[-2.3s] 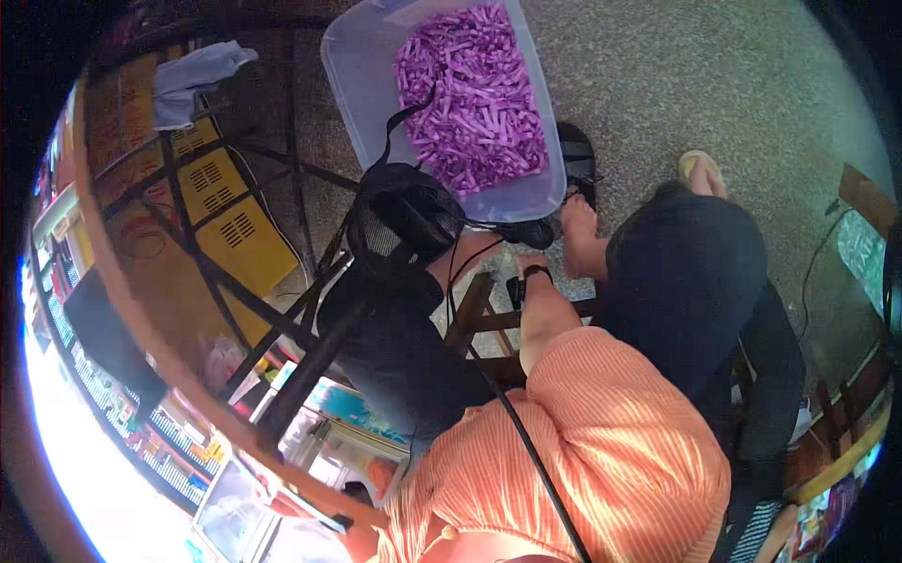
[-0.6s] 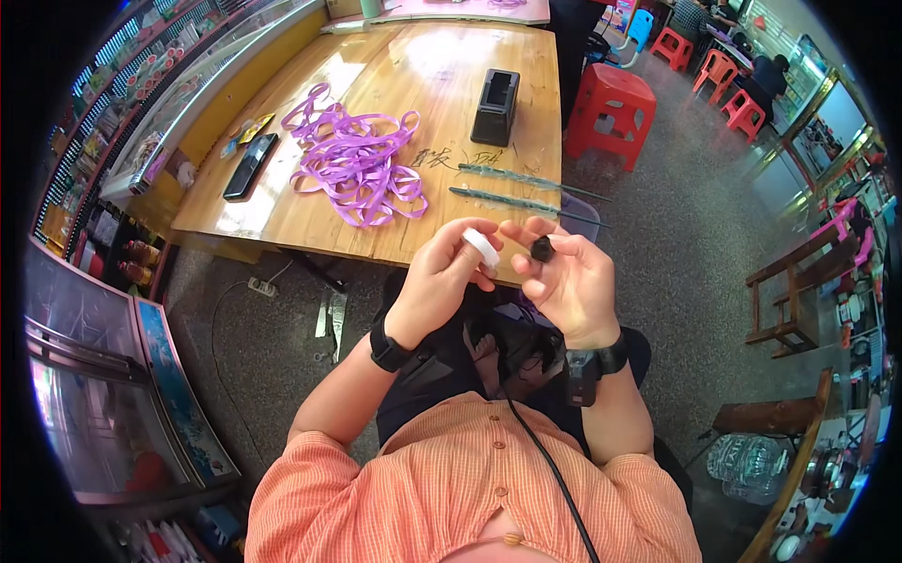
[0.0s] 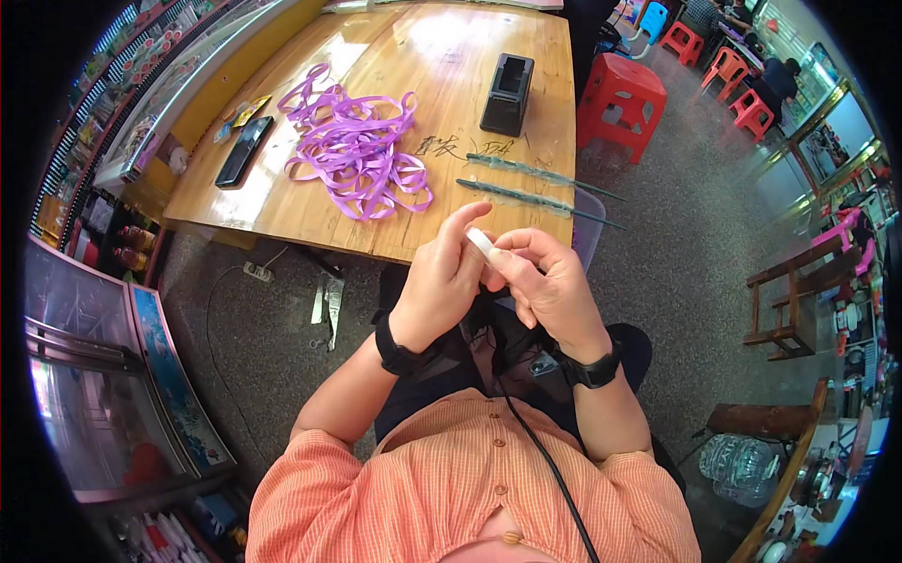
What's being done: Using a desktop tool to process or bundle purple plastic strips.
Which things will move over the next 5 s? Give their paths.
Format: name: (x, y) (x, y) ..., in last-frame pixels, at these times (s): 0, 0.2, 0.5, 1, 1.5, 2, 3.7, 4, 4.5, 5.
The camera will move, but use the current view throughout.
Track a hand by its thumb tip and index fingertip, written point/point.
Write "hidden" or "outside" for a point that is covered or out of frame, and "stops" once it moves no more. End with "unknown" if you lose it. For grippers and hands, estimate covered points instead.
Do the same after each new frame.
small white tape roll: (481, 243) (501, 254) (503, 267) (504, 273) (506, 277) (504, 274) (519, 289) stops
left hand: (478, 241)/(483, 218) (486, 251)/(496, 230) (492, 261)/(491, 261) (479, 256)/(494, 262) (488, 266)/(496, 272) (481, 258)/(498, 261) (500, 252)/(510, 277) stops
right hand: (500, 252)/(492, 250) (523, 254)/(513, 255) (520, 269)/(504, 272) (528, 281)/(505, 280) (531, 283)/(505, 284) (533, 278)/(506, 276) (537, 291)/(516, 284) (539, 297)/(515, 289) stops

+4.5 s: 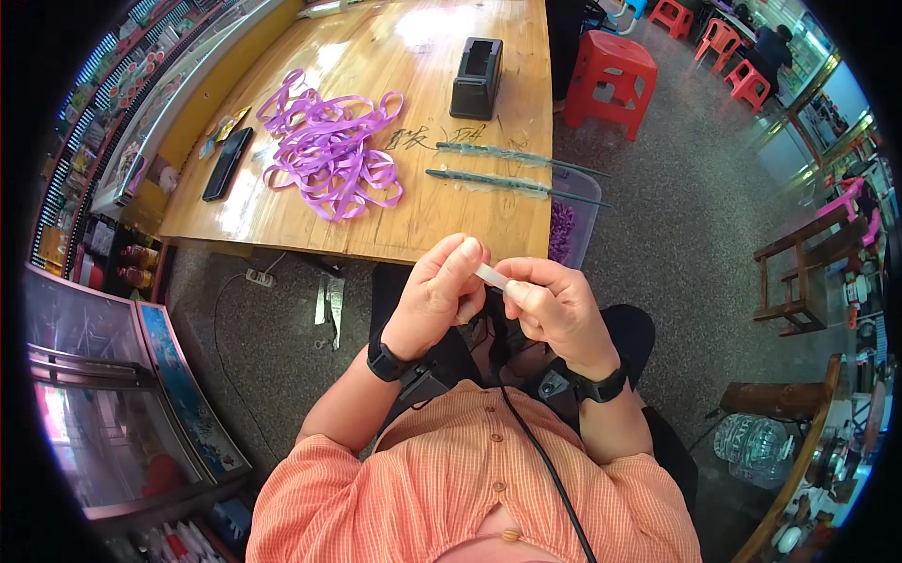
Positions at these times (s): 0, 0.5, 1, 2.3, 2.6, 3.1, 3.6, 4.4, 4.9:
small white tape roll: (493, 277) (494, 280) (493, 279) (496, 283) (497, 291) (498, 292) (502, 294) (488, 294) (488, 293)
left hand: (467, 240)/(480, 265) (468, 243)/(481, 268) (467, 241)/(480, 265) (470, 257)/(486, 282) (479, 260)/(491, 287) (482, 267)/(492, 290) (483, 270)/(495, 291) (458, 260)/(483, 287) (457, 251)/(484, 281)
right hand: (514, 283)/(489, 275) (519, 286)/(494, 279) (518, 287)/(491, 274) (512, 286)/(497, 278) (508, 298)/(491, 293) (510, 294)/(497, 297) (519, 297)/(501, 301) (519, 308)/(489, 294) (529, 316)/(494, 289)

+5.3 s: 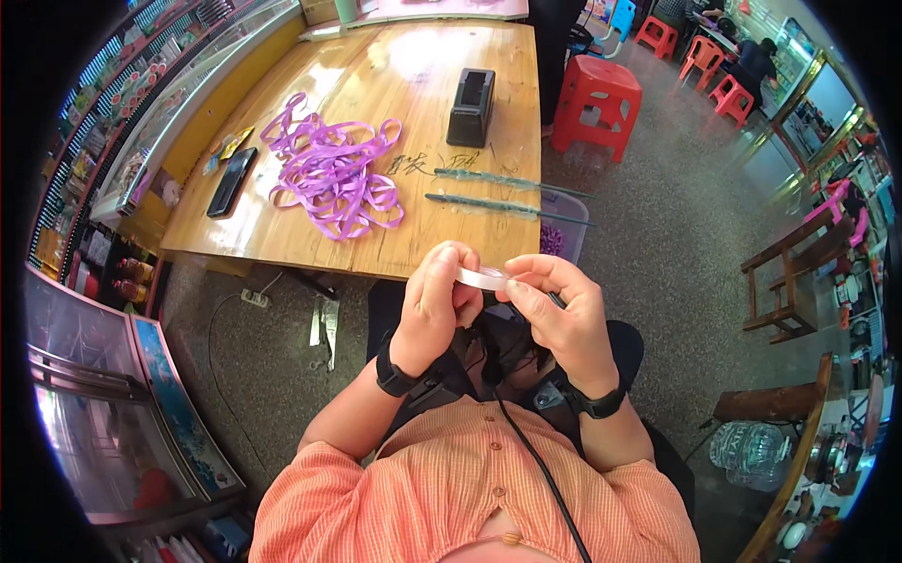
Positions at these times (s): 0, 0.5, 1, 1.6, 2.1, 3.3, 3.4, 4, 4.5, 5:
small white tape roll: (483, 279) (494, 181) (473, 72) (476, 78) (471, 71) (462, 61) (463, 61) (479, 61) (478, 79) (476, 83)
small black tape spindle: (555, 300) (568, 218) (526, 125) (492, 65) (479, 72) (470, 63) (469, 64) (485, 62) (486, 79) (485, 85)
left hand: (444, 247)/(470, 273) (485, 177)/(494, 155) (475, 68)/(485, 52) (476, 76)/(480, 65) (463, 61)/(471, 57) (458, 60)/(468, 52) (457, 60)/(466, 52) (461, 55)/(468, 52) (464, 88)/(467, 74) (459, 93)/(470, 81)
right hand: (514, 287)/(509, 271) (526, 199)/(524, 200) (494, 128)/(497, 116) (484, 62)/(483, 58) (482, 70)/(478, 62) (474, 66)/(472, 51) (474, 65)/(471, 50) (480, 70)/(487, 44) (477, 87)/(480, 63) (476, 92)/(479, 72)

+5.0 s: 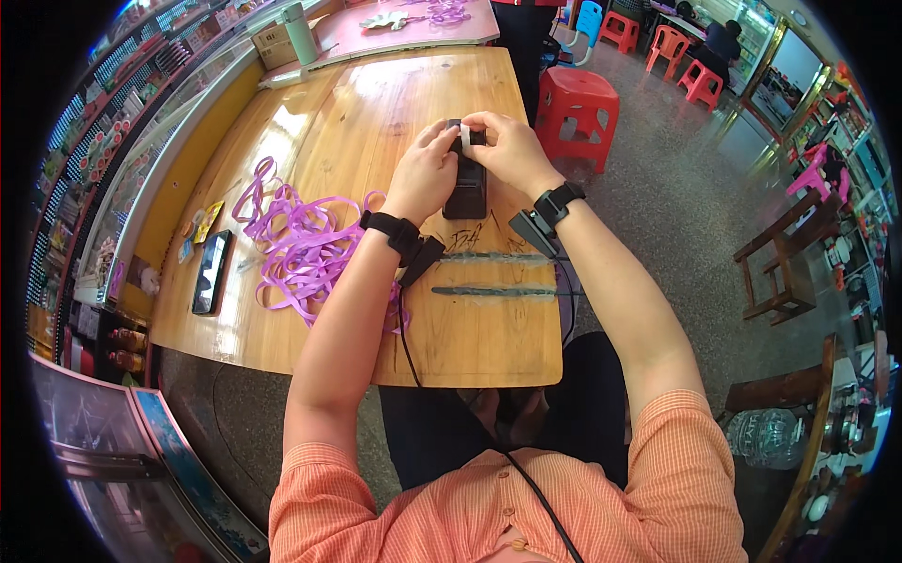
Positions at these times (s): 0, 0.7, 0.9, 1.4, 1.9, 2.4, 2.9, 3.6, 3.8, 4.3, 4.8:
right hand: (467, 147)/(467, 122) (475, 135)/(477, 122) (471, 135)/(473, 122) (467, 141)/(467, 130) (465, 139)/(471, 135) (479, 143)/(477, 137) (478, 140)/(479, 137) (485, 139)/(482, 136) (480, 138)/(480, 133) (480, 137)/(480, 134) (486, 167)/(478, 163)

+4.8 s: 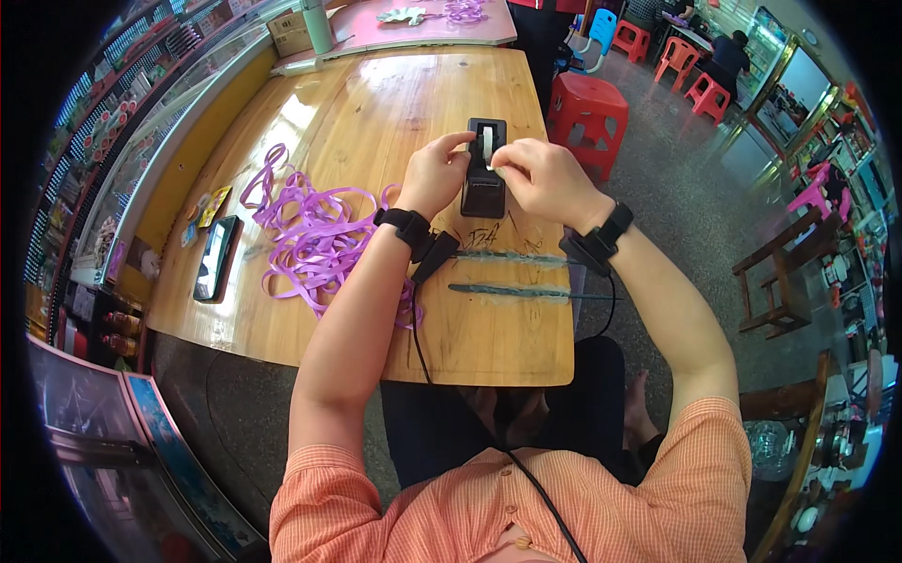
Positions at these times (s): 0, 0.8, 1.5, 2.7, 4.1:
purple plastic strip: hidden hidden hidden (386, 203) (637, 326)
left hand: (463, 154)/(468, 138) (467, 155)/(472, 136) (470, 155)/(475, 137) (391, 225)/(377, 220) (641, 310)/(618, 328)
right hand: (508, 167)/(501, 163) (503, 211)/(492, 207) (561, 217)/(550, 215) (515, 366)/(516, 361) (664, 308)/(678, 258)

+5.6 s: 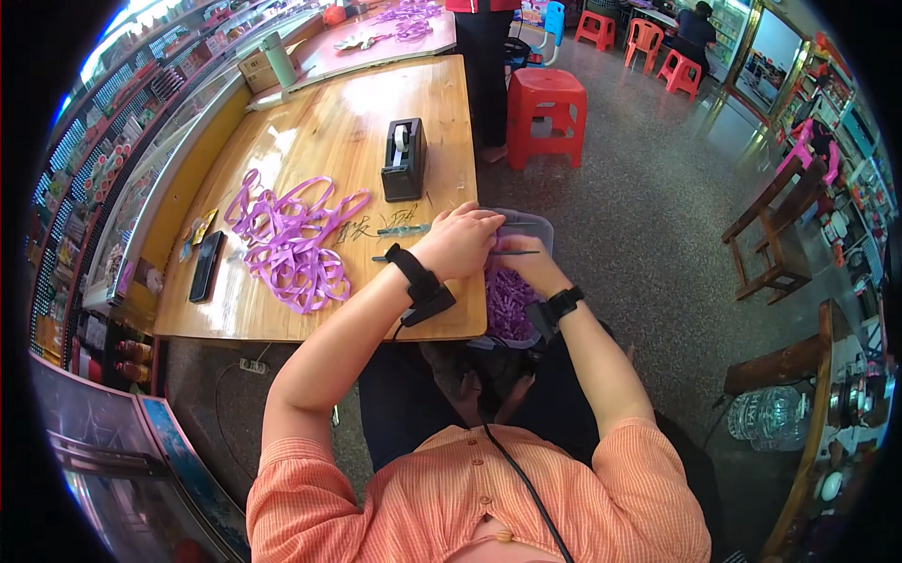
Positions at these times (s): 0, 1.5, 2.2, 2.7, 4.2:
purple plastic strip: (492, 262) (497, 308) (496, 310) (501, 314) (519, 299)
left hand: (488, 240)/(499, 218) (489, 372)/(490, 363) (499, 385)/(493, 386) (507, 393)/(501, 393) (475, 414)/(492, 336)
right hand: (495, 257)/(490, 254) (486, 389)/(486, 400) (509, 366)/(506, 356) (495, 264)/(490, 263) (515, 259)/(509, 255)

